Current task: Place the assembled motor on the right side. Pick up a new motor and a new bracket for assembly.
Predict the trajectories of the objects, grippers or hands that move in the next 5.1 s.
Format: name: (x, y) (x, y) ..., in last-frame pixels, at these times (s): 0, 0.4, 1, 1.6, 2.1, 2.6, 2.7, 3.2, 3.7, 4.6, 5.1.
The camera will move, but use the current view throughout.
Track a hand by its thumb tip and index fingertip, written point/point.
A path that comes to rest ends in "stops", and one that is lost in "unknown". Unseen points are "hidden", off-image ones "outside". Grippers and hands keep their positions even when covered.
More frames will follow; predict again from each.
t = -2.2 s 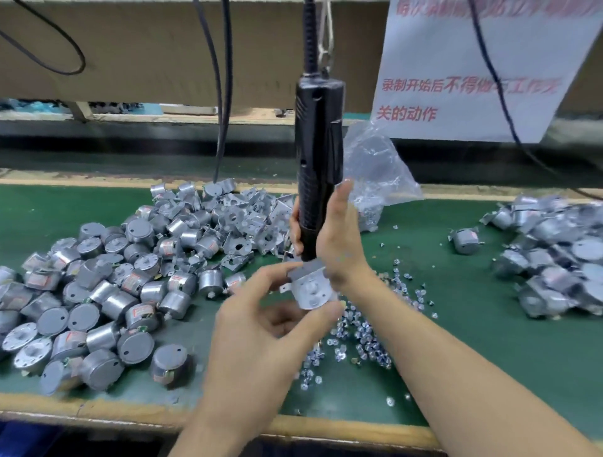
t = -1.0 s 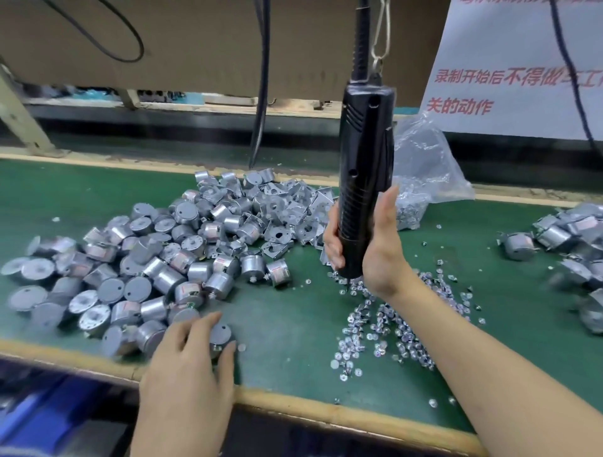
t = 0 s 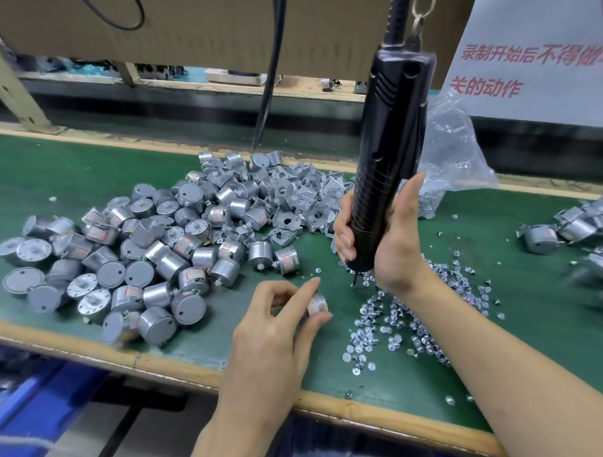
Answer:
black electric screwdriver: (388, 158) (391, 159) (394, 157) (399, 153) (398, 152) (393, 153) (392, 153) (385, 156) (385, 156) (377, 162) (379, 157)
metal mounting bracket: hidden hidden hidden (314, 205) (309, 222) (291, 245) hidden hidden hidden (264, 318) hidden
left hand: (324, 308)/(317, 276) (326, 321)/(319, 289) (310, 261)/(294, 243) (323, 231)/(326, 173) (311, 225)/(320, 203) (285, 255)/(283, 224) (278, 282)/(276, 252) (306, 326)/(295, 286) (297, 316)/(290, 285) (265, 333)/(261, 324) (287, 276)/(283, 297)
right hand: (411, 171)/(340, 221) (408, 174)/(340, 221) (411, 171)/(340, 215) (422, 161)/(344, 208) (419, 161)/(342, 210) (413, 161)/(339, 213) (413, 163)/(340, 213) (412, 168)/(335, 217) (407, 168)/(334, 219) (399, 171)/(327, 220) (401, 167)/(328, 220)

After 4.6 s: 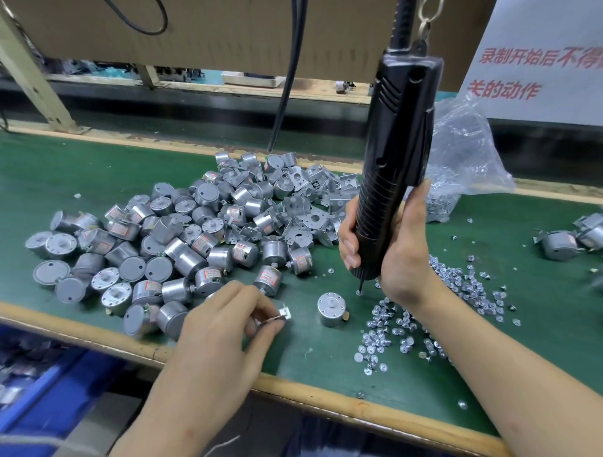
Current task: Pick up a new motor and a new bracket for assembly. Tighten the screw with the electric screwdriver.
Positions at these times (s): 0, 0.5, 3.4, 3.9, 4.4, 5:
black electric screwdriver: (394, 165) (397, 161) hidden hidden (408, 140) (410, 148)
metal mounting bracket: (278, 316) hidden (332, 313) (331, 310) (331, 304) (328, 299)
left hand: (279, 331)/(276, 321) (303, 276)/(298, 296) (336, 321)/(331, 306) (341, 319)/(334, 291) (338, 324)/(332, 275) (348, 320)/(334, 280)

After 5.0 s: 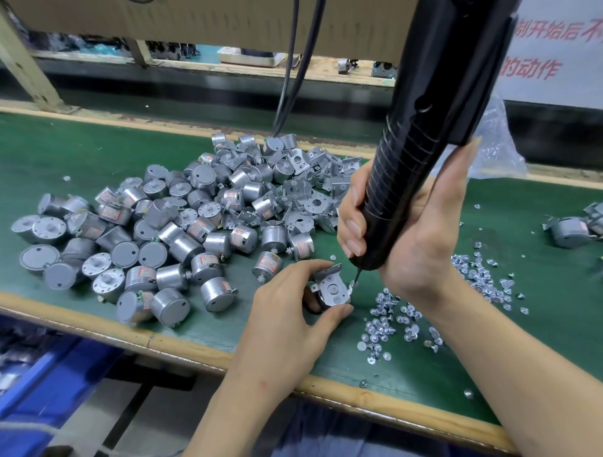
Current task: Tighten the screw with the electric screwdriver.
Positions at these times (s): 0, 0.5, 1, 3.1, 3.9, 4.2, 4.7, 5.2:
black electric screwdriver: (430, 118) (433, 116) (430, 114) (402, 126) (386, 133) (429, 102) (420, 126) (417, 119)
small silver screw: (351, 288) (356, 280) (361, 277) hidden hidden hidden hidden hidden
left hand: (351, 308)/(337, 267) (358, 310)/(340, 270) (354, 308)/(336, 273) (345, 306)/(333, 286) (344, 305)/(329, 285) (347, 305)/(333, 271) (352, 311)/(340, 273) (355, 312)/(343, 275)
right hand: (458, 140)/(351, 203) (461, 138)/(354, 197) (460, 126)/(355, 195) (404, 172)/(318, 202) (414, 174)/(325, 241) (466, 125)/(361, 192) (442, 143)/(361, 192) (437, 137)/(360, 185)

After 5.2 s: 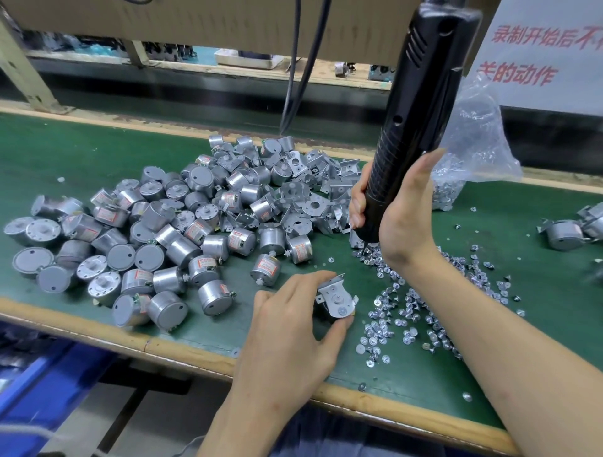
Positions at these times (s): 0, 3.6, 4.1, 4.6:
black electric screwdriver: (416, 122) hidden hidden (384, 133)

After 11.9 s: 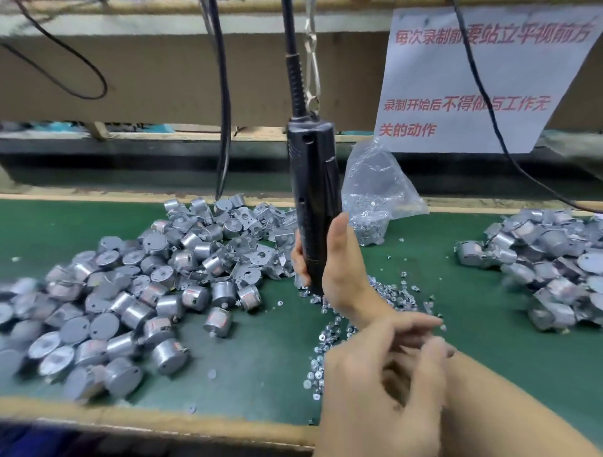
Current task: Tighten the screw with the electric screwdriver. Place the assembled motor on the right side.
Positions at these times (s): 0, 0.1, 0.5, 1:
silver cylindrical motor: (218, 321) (218, 321) (222, 317) (277, 324)

